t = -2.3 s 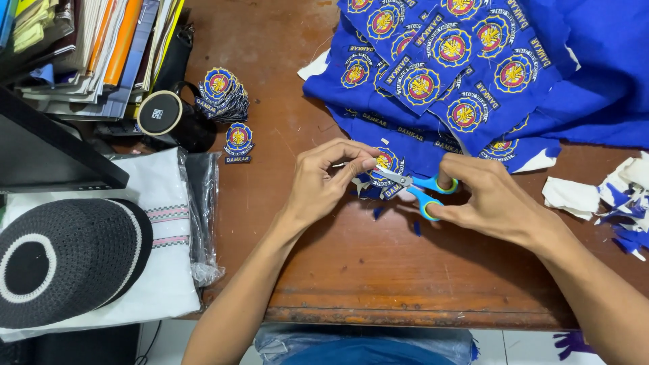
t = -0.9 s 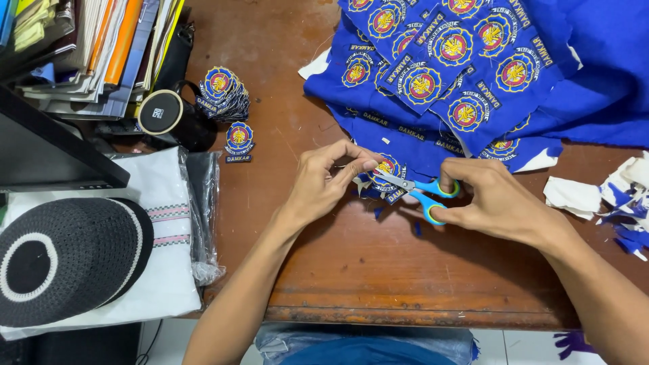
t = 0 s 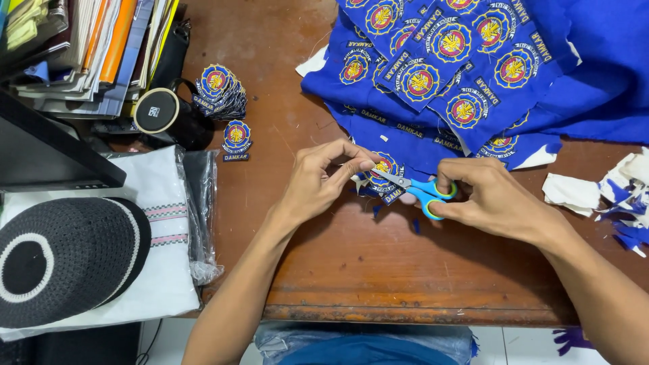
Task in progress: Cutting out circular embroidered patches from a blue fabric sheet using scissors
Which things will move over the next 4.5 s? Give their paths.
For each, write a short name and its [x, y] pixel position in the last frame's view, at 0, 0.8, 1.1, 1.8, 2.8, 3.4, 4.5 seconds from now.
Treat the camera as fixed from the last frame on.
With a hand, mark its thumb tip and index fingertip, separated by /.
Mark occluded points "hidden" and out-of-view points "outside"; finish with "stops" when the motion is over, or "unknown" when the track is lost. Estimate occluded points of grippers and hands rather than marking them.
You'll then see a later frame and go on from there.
blue-handled scissors: [412, 187] [417, 199] [421, 200] [419, 159] [414, 165] [411, 164] [415, 160]
round embroidered DAMKAR patch: [381, 170] [369, 149] [358, 132] [403, 176] stops
left hand: [368, 160]/[368, 166] [364, 158]/[364, 156] [355, 146]/[355, 145] [393, 174]/[392, 174] [390, 176]/[383, 167] [382, 171]/[382, 173] [390, 167]/[389, 163]
right hand: [431, 205]/[450, 201] [441, 220]/[448, 193] [448, 212]/[452, 189] [428, 184]/[445, 165] [428, 189]/[444, 170] [421, 190]/[441, 175] [424, 187]/[438, 175]

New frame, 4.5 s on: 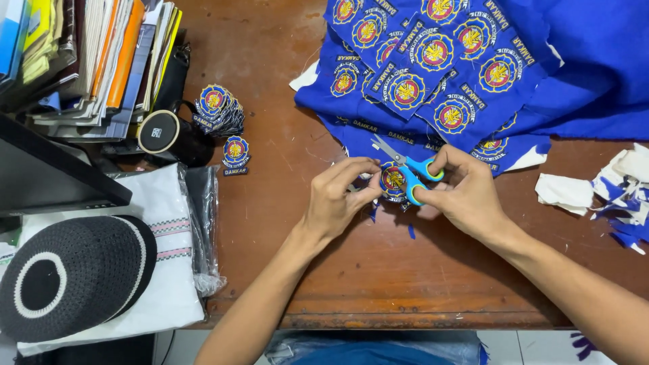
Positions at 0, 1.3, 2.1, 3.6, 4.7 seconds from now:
blue-handled scissors: [407, 166] [405, 186] [406, 188] [427, 151] [422, 161]
round embroidered DAMKAR patch: [393, 180] [373, 183] [380, 174] [401, 169] [384, 180]
left hand: [381, 174]/[380, 171] [362, 171]/[362, 174] [366, 168]/[369, 170] [354, 199]/[357, 188] [375, 176]/[371, 147]
right hand: [417, 192]/[430, 179] [427, 205]/[446, 198] [429, 209]/[447, 198] [431, 179]/[444, 175] [412, 195]/[434, 192]

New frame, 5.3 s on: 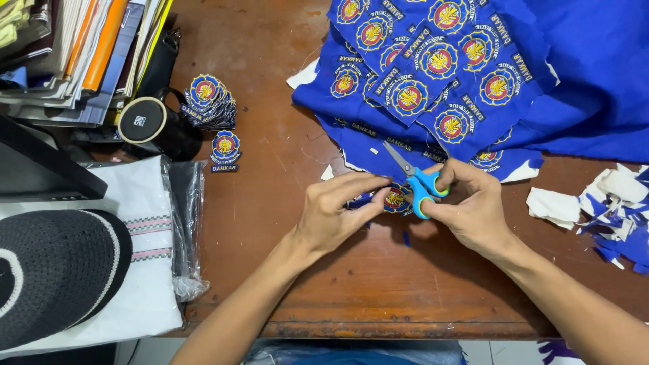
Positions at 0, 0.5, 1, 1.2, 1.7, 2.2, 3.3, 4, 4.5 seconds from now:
blue-handled scissors: [416, 176] [413, 178] [416, 173] [424, 167] [403, 199] [404, 197] [400, 196] [398, 194] [399, 190]
round embroidered DAMKAR patch: [396, 198] [395, 200] [394, 199] [390, 191] [378, 176] [377, 176] [377, 171] stops
left hand: [388, 192]/[390, 182] [388, 189]/[388, 187] [385, 186]/[381, 182] [379, 184]/[375, 179] [367, 171]/[360, 165] [365, 168]/[362, 163] [362, 164]/[360, 160] [364, 159]/[364, 154] [363, 159]/[363, 151]
right hand: [419, 202]/[440, 197] [418, 205]/[436, 198] [415, 201]/[434, 194] [415, 192]/[438, 195] [408, 216]/[423, 240] [415, 211]/[425, 240] [407, 212]/[420, 236] [412, 206]/[417, 240] [416, 192]/[418, 232]

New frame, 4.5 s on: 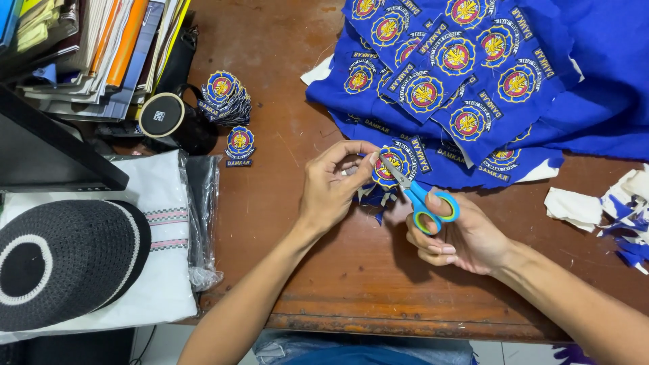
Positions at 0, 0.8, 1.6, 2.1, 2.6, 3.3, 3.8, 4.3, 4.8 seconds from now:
blue-handled scissors: [411, 189] [450, 156] [435, 168] [418, 183] [417, 182] [413, 185] [436, 164] [433, 170] [430, 173]
round embroidered DAMKAR patch: [390, 166] [411, 180] [394, 189] [368, 171] [368, 172] [366, 172] [393, 188] [411, 198] [412, 203]
left hand: [376, 157]/[375, 149] [386, 172]/[391, 167] [391, 183]/[389, 159] [372, 167]/[372, 148] [370, 167]/[373, 149] [371, 169]/[370, 149] [397, 183]/[395, 157] [405, 188]/[411, 185] [404, 187]/[406, 188]
right hand: [428, 191]/[430, 231] [440, 178]/[473, 187] [419, 198]/[443, 203] [431, 201]/[453, 193] [428, 198]/[452, 193] [419, 209]/[449, 203] [420, 193]/[445, 189] [428, 200]/[448, 194] [426, 202]/[445, 197]

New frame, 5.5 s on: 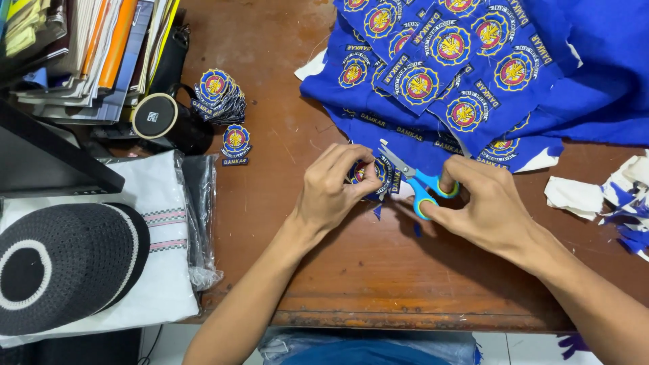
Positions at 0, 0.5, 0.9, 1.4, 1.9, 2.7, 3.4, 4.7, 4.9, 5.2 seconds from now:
blue-handled scissors: [414, 177] [409, 182] [410, 181] [411, 181] [404, 186] [407, 188] [420, 167] [431, 160] [419, 176] [422, 190]
round embroidered DAMKAR patch: [369, 173] [367, 177] [371, 177] [369, 178] [370, 169] [373, 175] [393, 187] [373, 153] [363, 149] [362, 151]
left hand: [368, 161]/[371, 163] [363, 158]/[368, 159] [363, 160]/[368, 161] [364, 162]/[367, 162] [365, 156]/[365, 153] [375, 161]/[376, 160] [390, 174]/[391, 169] [372, 170]/[367, 133] [367, 166]/[365, 130] [357, 153]/[362, 131]
right hand: [419, 201]/[452, 194] [417, 202]/[446, 201] [426, 199]/[444, 198] [430, 195]/[437, 191] [416, 213]/[444, 204] [416, 213]/[446, 206] [419, 195]/[438, 193] [420, 190]/[450, 193] [431, 195]/[435, 188] [423, 220]/[445, 218]

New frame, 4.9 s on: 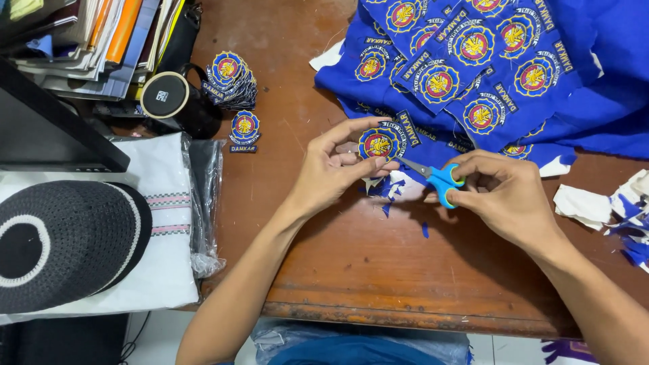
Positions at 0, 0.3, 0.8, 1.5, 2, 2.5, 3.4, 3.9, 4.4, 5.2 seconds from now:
blue-handled scissors: [432, 175] [434, 189] [429, 166] [428, 169] [426, 170] [424, 171] [421, 170] [420, 170] [420, 171] [443, 159]
round embroidered DAMKAR patch: [380, 144] [379, 146] [377, 152] [378, 155] [379, 154] [381, 155] [381, 157] [382, 158] [380, 158] [415, 185]
left hand: [382, 161]/[383, 125] [375, 147]/[380, 125] [379, 156]/[369, 120] [380, 155]/[374, 137] [379, 156]/[374, 134] [383, 157]/[379, 139] [389, 151]/[381, 140] [388, 150]/[381, 139] [388, 151]/[379, 140] [410, 180]/[387, 150]
right hand: [442, 195]/[447, 188] [434, 220]/[456, 219] [439, 189]/[449, 178] [437, 189]/[460, 186] [435, 191]/[460, 187] [431, 195]/[460, 193] [428, 191]/[453, 187] [427, 191]/[452, 186] [428, 189]/[449, 188] [437, 185]/[455, 181]

